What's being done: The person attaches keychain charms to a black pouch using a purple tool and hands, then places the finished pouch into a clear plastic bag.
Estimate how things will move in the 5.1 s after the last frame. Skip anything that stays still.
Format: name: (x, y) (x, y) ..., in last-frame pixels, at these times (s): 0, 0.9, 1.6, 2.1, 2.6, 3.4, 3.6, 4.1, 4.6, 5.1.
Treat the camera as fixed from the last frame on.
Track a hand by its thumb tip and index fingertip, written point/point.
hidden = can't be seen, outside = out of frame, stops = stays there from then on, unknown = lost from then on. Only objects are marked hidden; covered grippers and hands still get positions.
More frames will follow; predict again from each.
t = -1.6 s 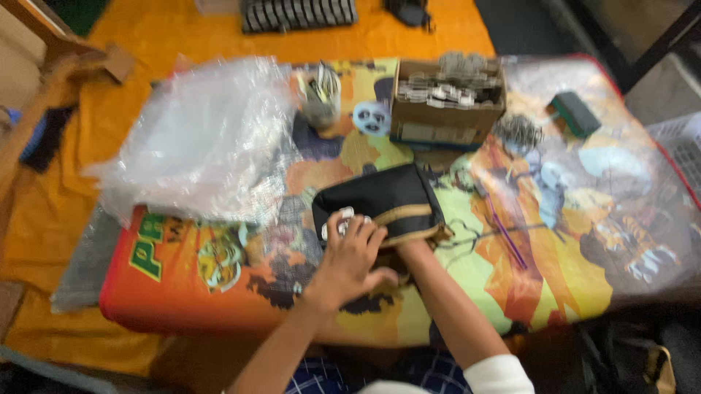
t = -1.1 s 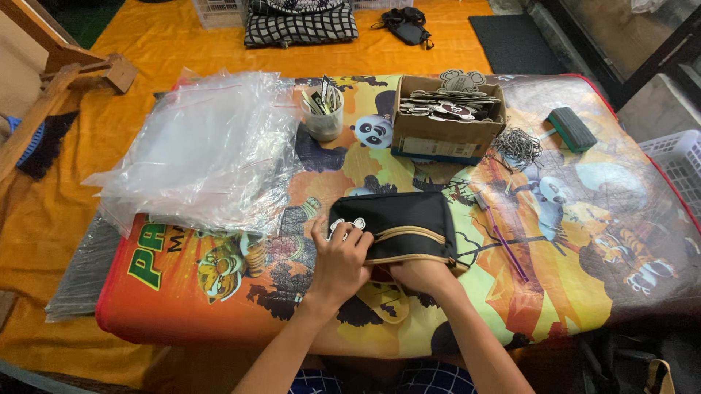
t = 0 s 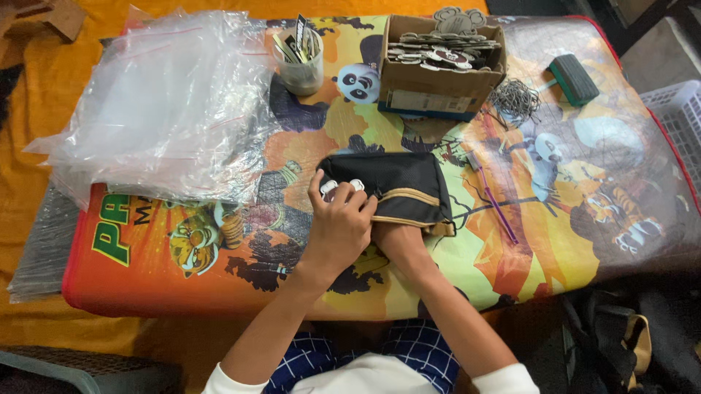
black pouch with tan zippers and bear tag: (383, 192) (381, 201) (376, 197) (378, 204) (384, 199) (369, 195) (367, 196) (366, 191) (370, 188) (361, 184)
left hand: (364, 211)/(373, 204) (383, 233)/(404, 205) (414, 221)/(408, 219) (391, 255)/(384, 236) (343, 245)/(313, 224) (314, 231)/(294, 197) (314, 229)/(289, 198) (328, 223)/(294, 194) (339, 228)/(280, 187) (334, 231)/(290, 182)
right hand: (367, 218)/(374, 217) (452, 251)/(465, 235) (421, 232)/(436, 203) (439, 220)/(446, 216) (437, 222)/(448, 218) (405, 234)/(427, 224) (400, 241)/(428, 225) (411, 215)/(429, 204) (373, 229)/(379, 227) (353, 229)/(363, 234)

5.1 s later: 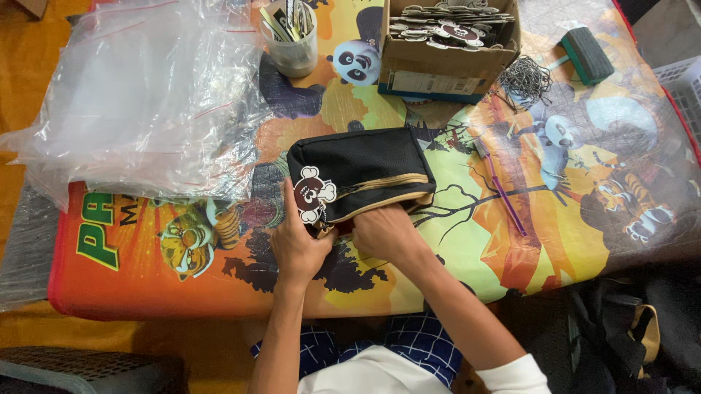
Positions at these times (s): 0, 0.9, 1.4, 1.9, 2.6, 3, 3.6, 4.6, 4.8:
left hand: (334, 226)/(285, 176) (318, 226)/(268, 179) (326, 218)/(256, 183) (322, 222)/(260, 183) (316, 220)/(272, 182) (311, 217)/(283, 183) (311, 220)/(305, 201) (311, 218)/(303, 210) (317, 212)/(305, 191)
right hand: (354, 223)/(364, 228) (342, 211)/(351, 205) (342, 233)/(354, 237) (297, 201)/(318, 177) (301, 197)/(307, 183) (320, 175)/(321, 178) (333, 171)/(341, 172) (347, 162)/(361, 141) (364, 175)/(371, 140)

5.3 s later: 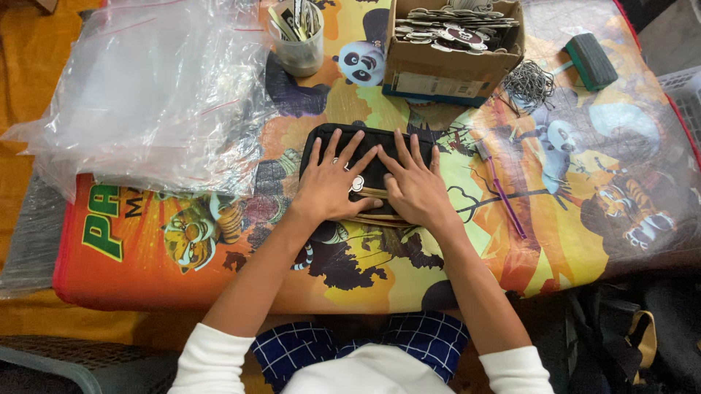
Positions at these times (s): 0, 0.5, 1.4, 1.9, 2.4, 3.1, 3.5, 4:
black pouch with tan zippers and bear tag: (370, 173) (369, 171) (373, 164) (363, 142) stops
clear plastic zip bag: hidden hidden hidden hidden (137, 132) (126, 137) (205, 175) (313, 214)
left hand: (377, 204)/(377, 149) (384, 209)/(371, 142) (331, 205)/(336, 181) (311, 189)/(282, 156) (127, 166)/(91, 156) (69, 193)/(103, 176) (183, 232)/(192, 224) (335, 314)/(319, 272)
right hand: (387, 176)/(377, 149) (386, 203)/(384, 166) (427, 196)/(432, 191) (417, 172)/(417, 163) (145, 166)/(129, 124) (194, 174)/(173, 177) (312, 208)/(290, 212) (426, 221)/(451, 174)

